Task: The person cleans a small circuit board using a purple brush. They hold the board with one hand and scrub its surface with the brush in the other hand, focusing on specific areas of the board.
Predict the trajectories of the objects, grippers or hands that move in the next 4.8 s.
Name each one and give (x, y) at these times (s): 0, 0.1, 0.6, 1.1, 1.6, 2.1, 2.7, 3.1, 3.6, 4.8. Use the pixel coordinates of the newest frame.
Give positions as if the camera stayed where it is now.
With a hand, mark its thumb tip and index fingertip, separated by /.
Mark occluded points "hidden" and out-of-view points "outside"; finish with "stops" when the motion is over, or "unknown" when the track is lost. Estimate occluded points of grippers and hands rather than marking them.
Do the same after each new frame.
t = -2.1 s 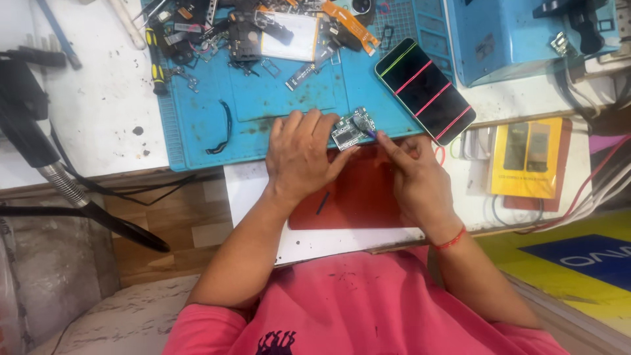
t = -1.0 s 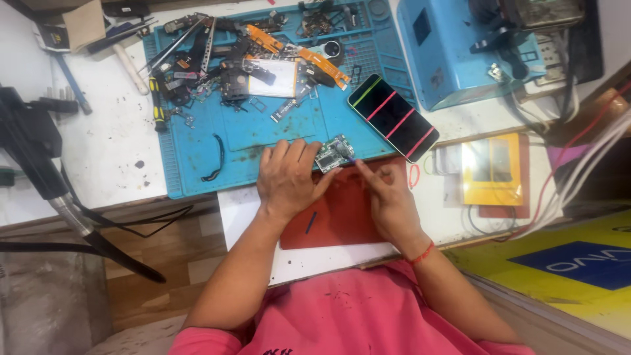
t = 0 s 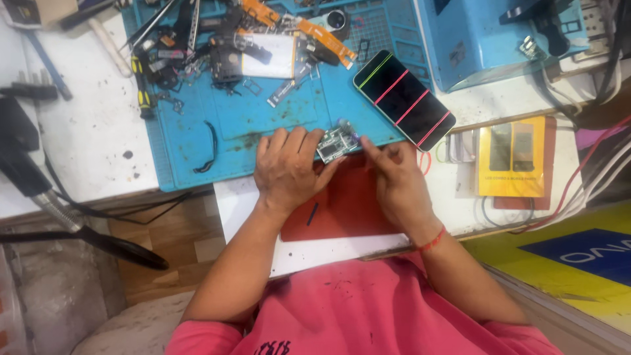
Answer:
purple toothbrush: (357, 139) (344, 155) (336, 164) (340, 163) (350, 153) (347, 157) (348, 150) (340, 158) (335, 161) (338, 156)
right hand: (377, 169)/(347, 136) (368, 175)/(337, 143) (378, 183)/(347, 157) (374, 188)/(343, 159) (372, 179)/(345, 145) (378, 181)/(348, 150) (379, 167)/(350, 136) (377, 185)/(344, 152) (375, 188)/(340, 158) (377, 175)/(345, 144)

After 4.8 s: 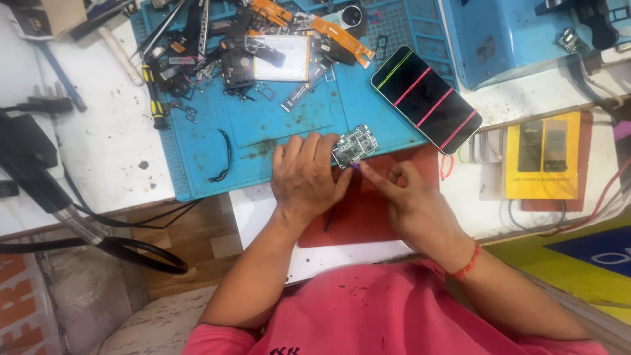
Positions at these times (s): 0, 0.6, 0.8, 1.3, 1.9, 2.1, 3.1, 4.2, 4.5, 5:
purple toothbrush: (356, 167) (372, 145) (357, 166) (349, 165) (373, 154) (356, 168) (378, 149) (375, 171) (359, 151) (384, 171)
right hand: (395, 186)/(363, 155) (397, 184)/(369, 152) (387, 192)/(364, 161) (385, 193)/(358, 160) (395, 178)/(368, 143) (395, 185)/(360, 150) (405, 191)/(379, 159) (404, 201)/(381, 169) (391, 185)/(366, 154) (394, 183)/(382, 161)

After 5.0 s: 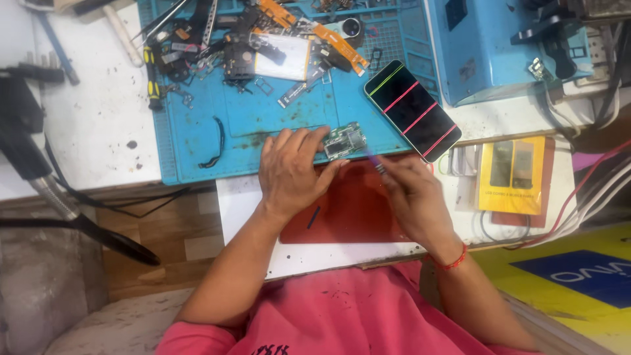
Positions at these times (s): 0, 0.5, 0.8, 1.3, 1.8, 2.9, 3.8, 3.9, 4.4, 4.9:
purple toothbrush: (375, 163) (327, 204) (323, 241) (320, 184) (301, 187) (330, 199) (325, 160) (321, 144) (336, 164) (311, 157)
left hand: (345, 163)/(328, 129) (319, 181)/(332, 196) (342, 207)/(341, 235) (314, 202)/(321, 173) (303, 200)/(301, 185) (329, 213)/(334, 184) (317, 183)/(318, 161) (318, 174)/(318, 151) (323, 195)/(324, 166) (302, 203)/(306, 163)
right hand: (384, 175)/(374, 153) (335, 204)/(337, 194) (359, 207)/(348, 186) (359, 168)/(354, 131) (359, 151)/(355, 115) (349, 184)/(343, 174) (349, 147)/(352, 113) (350, 147)/(352, 114) (358, 144)/(351, 111) (357, 144)/(350, 113)

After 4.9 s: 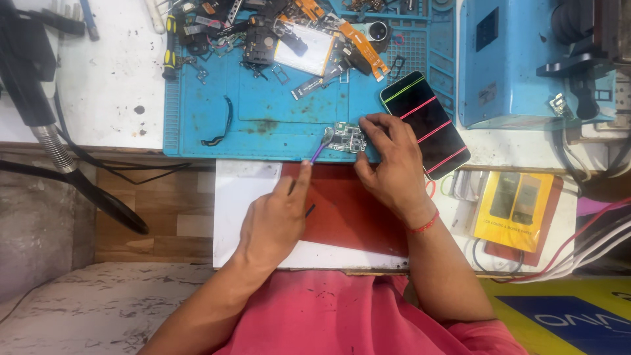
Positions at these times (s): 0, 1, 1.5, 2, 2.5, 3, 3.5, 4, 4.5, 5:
purple toothbrush: (314, 158) (327, 160) (318, 143) (321, 148) (325, 158) (310, 154) (313, 153) (314, 165) (318, 161) (301, 163)
small green circuit board: (346, 138) (332, 133) (328, 123) (327, 134) (329, 137) (323, 138) (330, 143) stops
left hand: (295, 202)/(307, 163) (295, 195)/(311, 156) (295, 178)/(311, 144) (300, 180)/(314, 150) (302, 191)/(315, 161) (298, 192)/(311, 161) (302, 187)/(313, 158) (294, 196)/(306, 166) (291, 197)/(307, 161) (278, 196)/(295, 162)
right hand: (362, 154)/(363, 121) (347, 145)/(343, 110) (347, 142)/(344, 107) (347, 145)/(344, 115) (347, 150)/(344, 120) (340, 151)/(339, 121) (340, 154)/(342, 122) (345, 151)/(346, 119) (348, 153)/(348, 122) (350, 153)/(344, 120)

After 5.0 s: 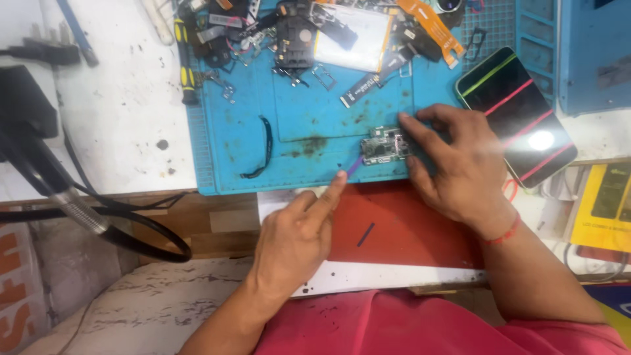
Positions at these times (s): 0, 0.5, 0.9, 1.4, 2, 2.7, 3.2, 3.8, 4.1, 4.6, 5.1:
purple toothbrush: (351, 171) (362, 160) (352, 162) (344, 156) (371, 166) (375, 168) (375, 170) (371, 149) (380, 167) (382, 172) (376, 178)
left hand: (327, 211)/(345, 171) (340, 205)/(358, 167) (342, 200)/(355, 169) (329, 205)/(349, 172) (335, 206)/(357, 164) (344, 208)/(363, 170) (343, 211)/(363, 170) (349, 209)/(369, 164) (351, 207)/(371, 168) (349, 210)/(369, 173) (343, 218)/(366, 179)
right hand: (412, 154)/(406, 115) (407, 152)/(408, 118) (417, 152)/(401, 116) (400, 156)/(396, 124) (407, 153)/(404, 118) (415, 152)/(397, 117) (413, 155)/(401, 120) (406, 159)/(410, 123) (410, 156)/(412, 120) (413, 155)/(415, 120) (414, 156)/(402, 121)

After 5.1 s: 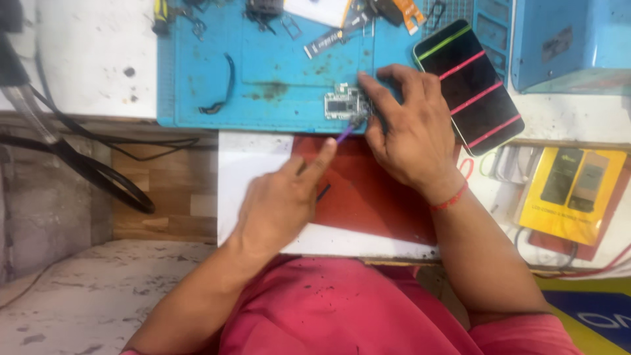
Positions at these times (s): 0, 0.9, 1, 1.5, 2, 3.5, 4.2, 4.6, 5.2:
purple toothbrush: (340, 138) (318, 112) (326, 104) (314, 133) (323, 131) (329, 124) (350, 125) (351, 145) (361, 122)
small green circuit board: (350, 104) (348, 99) (350, 99) (354, 103) (355, 101) (352, 97) (349, 102) (343, 95) (338, 98)
left hand: (305, 177)/(329, 137) (296, 160)/(315, 116) (298, 162)/(316, 113) (287, 179)/(308, 133) (299, 180)/(318, 137) (298, 165)/(317, 124) (320, 166)/(341, 125) (340, 156)/(359, 154) (329, 124)/(329, 82)
right hand: (377, 118)/(365, 78) (379, 118)/(360, 81) (379, 119)/(361, 80) (382, 116)/(362, 80) (355, 118)/(364, 83) (364, 113)/(363, 76) (365, 117)/(372, 71) (347, 162)/(338, 144) (373, 166)/(360, 116)

